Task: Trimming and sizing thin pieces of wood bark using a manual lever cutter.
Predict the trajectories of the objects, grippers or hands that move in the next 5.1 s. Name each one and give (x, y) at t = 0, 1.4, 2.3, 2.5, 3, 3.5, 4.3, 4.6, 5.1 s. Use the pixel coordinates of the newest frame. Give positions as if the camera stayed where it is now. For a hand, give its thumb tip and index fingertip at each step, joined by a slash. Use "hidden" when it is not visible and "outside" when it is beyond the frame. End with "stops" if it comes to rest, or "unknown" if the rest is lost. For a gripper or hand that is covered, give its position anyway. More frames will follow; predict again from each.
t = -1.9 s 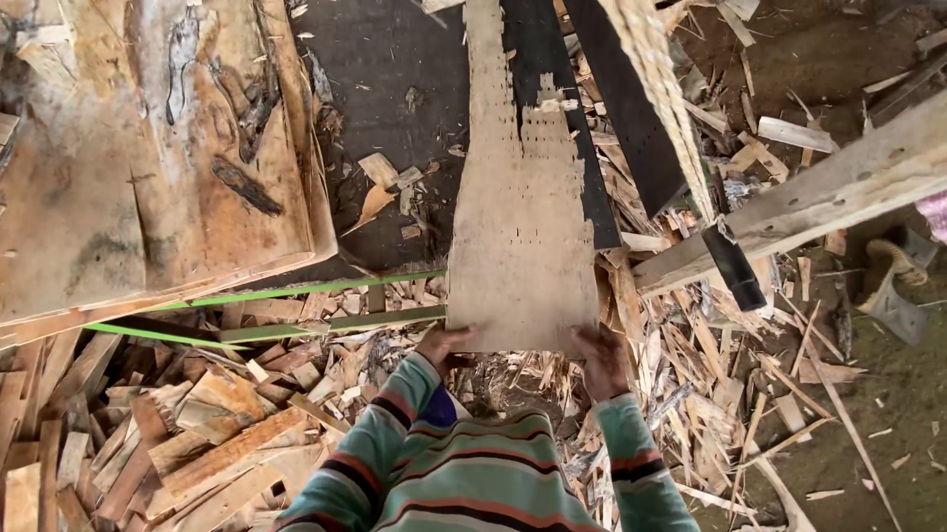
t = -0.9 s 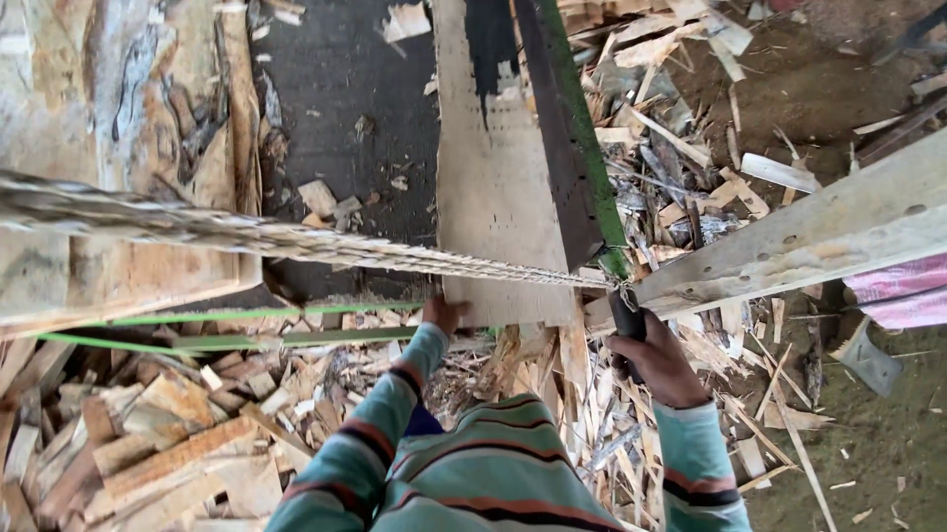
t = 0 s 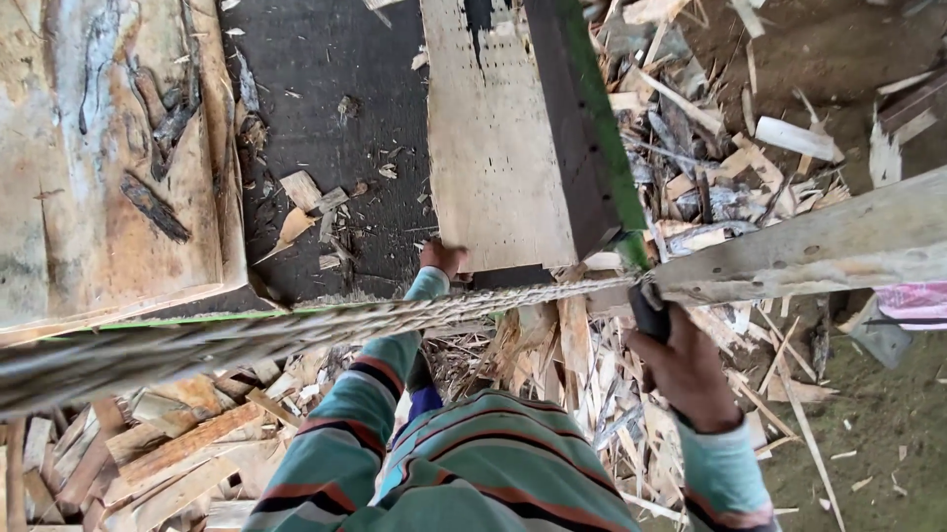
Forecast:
pale ragged veneer sheet: (493, 140) (466, 226) (446, 220) (448, 225) (445, 225) (383, 229) (414, 217) (426, 187) (440, 194)
green cutter lever with blade: (584, 126) (565, 167) (565, 167) (565, 167) (565, 167) (565, 167) (539, 157) (539, 145) (553, 136)
thin veneer offcut sliver: hidden (530, 325) (560, 359) hidden hidden hidden hidden hidden hidden
left hand: (468, 247)/(457, 249) (431, 366)/(435, 354) (407, 352)/(417, 344) (419, 380)/(429, 362) (377, 367)/(394, 351) (309, 363)/(307, 354) (288, 229)/(279, 233) (328, 177)/(315, 177) (337, 189)/(331, 194)
right hand: (627, 341)/(638, 327) (535, 367)/(541, 336) (572, 420)/(588, 402) (526, 370)/(524, 352) (481, 367)/(473, 348) (486, 346)/(475, 333) (597, 338)/(607, 320) (589, 331)/(602, 316) (607, 329)/(624, 307)

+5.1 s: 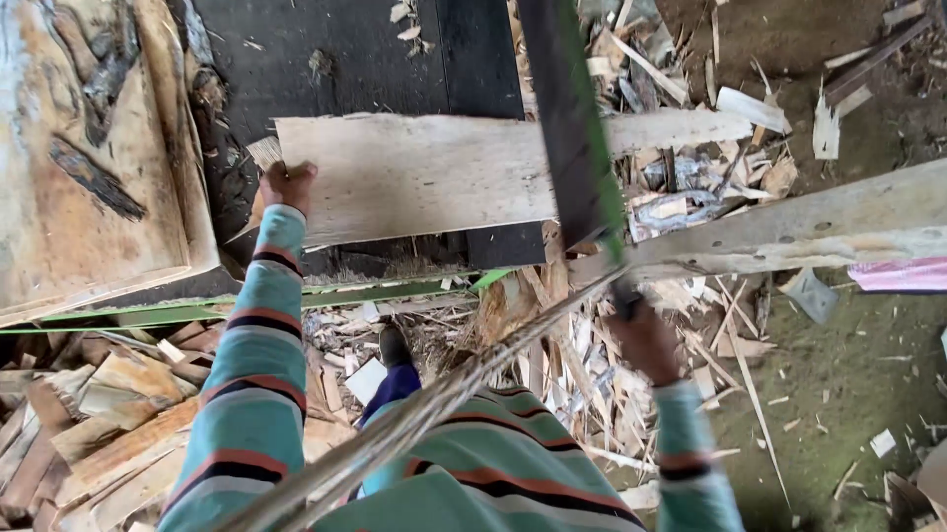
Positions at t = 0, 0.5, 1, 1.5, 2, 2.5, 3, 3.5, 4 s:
pale ragged veneer sheet: (422, 174) (369, 166) (381, 159) (428, 136) (469, 134) (467, 141) (454, 134) (388, 172) (425, 267)
green cutter lever with blade: (570, 118) (574, 105) (578, 110) (586, 120) (558, 115) (575, 125) (540, 126) (552, 120) (558, 48)
left hand: (305, 170)/(298, 175) (291, 223)/(258, 226) (383, 260)/(374, 227) (378, 201)/(377, 200) (434, 188)/(422, 185) (413, 195)/(413, 193) (397, 192)/(394, 190) (392, 248)/(384, 235) (410, 350)/(409, 332)
right hand: (607, 315)/(621, 291) (612, 328)/(624, 334) (606, 331)/(615, 332) (618, 330)/(626, 326) (588, 318)/(604, 301) (614, 327)/(629, 308) (567, 334)/(582, 316) (592, 323)/(601, 313) (518, 323)/(509, 325)

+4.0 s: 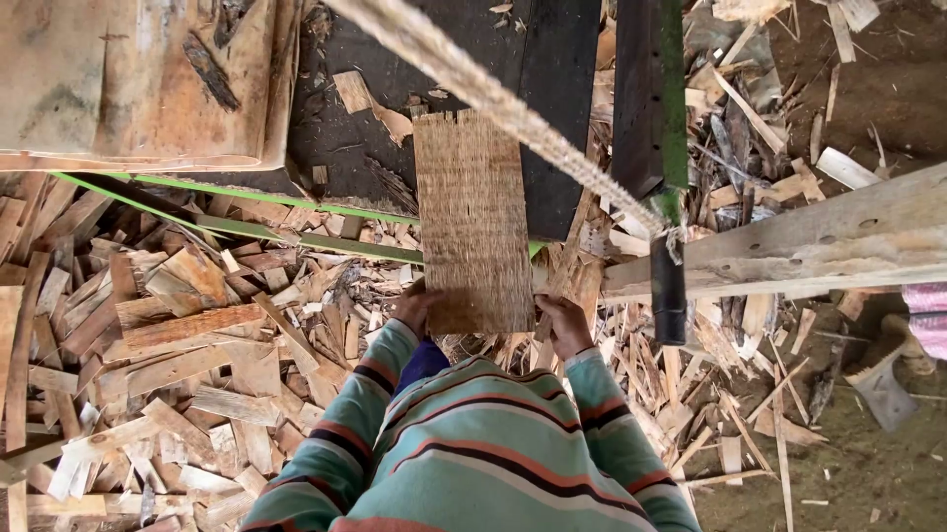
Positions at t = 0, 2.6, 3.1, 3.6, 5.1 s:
large veneer sheet with dark bark patches: (141, 74) (141, 74) (141, 74) (141, 74) outside
left hand: (439, 292)/(443, 280) (276, 195)/(284, 194) (276, 185)/(284, 181) (244, 187)/(254, 185) (156, 181)/(165, 190)

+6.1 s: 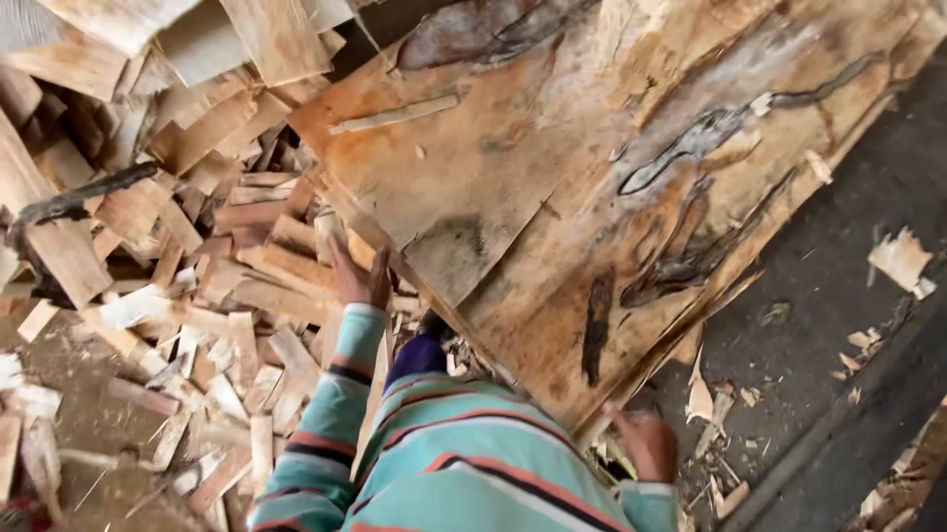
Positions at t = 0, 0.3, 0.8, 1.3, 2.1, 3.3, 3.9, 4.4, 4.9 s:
large veneer sheet with dark bark patches: (570, 170) (543, 183) (557, 157) (574, 147) (604, 117) (592, 136) stops
narrow brownish veneer strip: (666, 52) (666, 52) (666, 52) (666, 52) (666, 52) outside (727, 70) (809, 204) (759, 293)
left hand: (391, 246)/(343, 228) (387, 214)/(324, 195) (357, 182)/(323, 178) (399, 160)/(387, 159) (399, 123)/(395, 146) (561, 212)/(537, 173) (544, 219)/(543, 196) (628, 302)/(628, 284) (619, 297)/(615, 280)
right hand: (605, 396)/(616, 416) (561, 367)/(576, 355) (536, 361)/(546, 344) (539, 343)/(551, 330) (558, 342)/(579, 323) (645, 133)/(650, 142) (588, 320)/(590, 301) (589, 335)/(630, 317) (620, 387)/(631, 367)

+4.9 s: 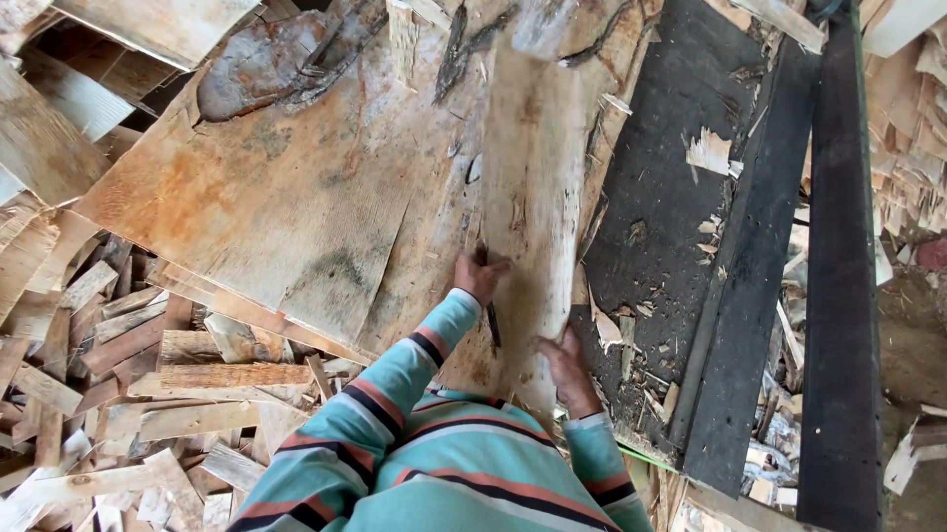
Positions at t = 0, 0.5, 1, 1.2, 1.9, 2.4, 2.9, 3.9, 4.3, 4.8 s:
green cutter lever with blade: (843, 281) (843, 281) (843, 281) (843, 281) (843, 281) (814, 368) (768, 361) (822, 364) (827, 376) (812, 369)
narrow brownish veneer strip: (530, 222) (581, 271) (633, 356) (638, 401) (770, 461) (783, 388) (769, 369) (761, 335) (789, 386) (782, 379)
left hand: (506, 264)/(497, 251) (533, 295)/(537, 277) (555, 360)/(558, 344) (557, 384)/(562, 369) (669, 431)/(657, 411) (698, 380)/(679, 359) (692, 366)/(677, 345) (675, 358)/(666, 351) (686, 353)/(687, 350) (692, 360)/(689, 336)
right hand: (534, 339)/(537, 318) (613, 335)/(577, 321) (626, 407)/(641, 392) (621, 446)/(634, 434) outside outside outside outside outside outside

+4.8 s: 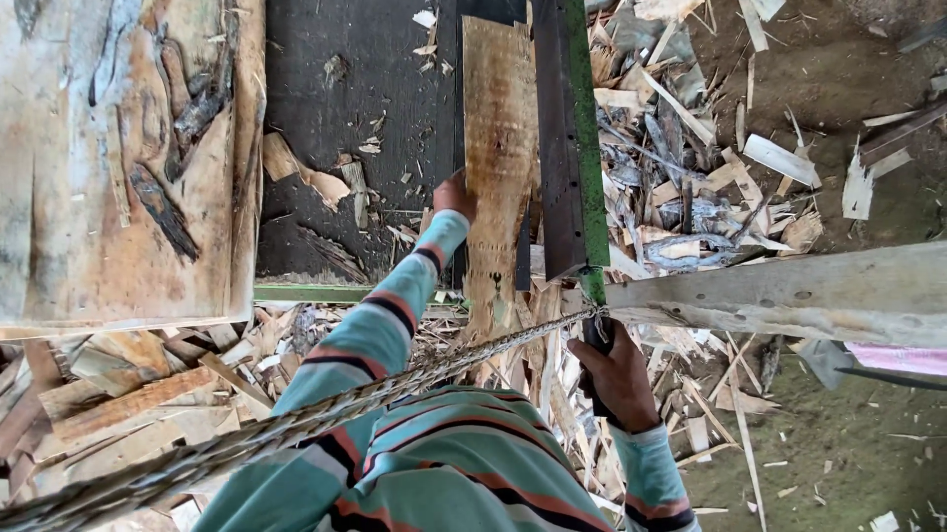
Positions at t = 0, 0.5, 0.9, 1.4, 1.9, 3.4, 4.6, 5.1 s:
green cutter lever with blade: (570, 140) (553, 141) (558, 144) (551, 144) (585, 167) (567, 173) (552, 163) (544, 88)
narrow brownish veneer strip: (499, 163) (496, 153) (498, 151) (479, 153) (402, 192) (417, 189) (407, 197) (374, 243)
left hand: (474, 191)/(464, 170) (475, 183)/(465, 160) (472, 175)/(465, 155) (459, 183)/(449, 165) (397, 205)/(398, 211) (413, 214)/(434, 206) (429, 223)/(425, 219) (365, 265)/(362, 254)
right hand: (571, 344)/(584, 341) (555, 338)/(570, 336) (548, 342)/(562, 339) (551, 340)/(566, 340) (576, 350)/(594, 350) (568, 359)/(583, 358) (551, 367)/(561, 364) unknown

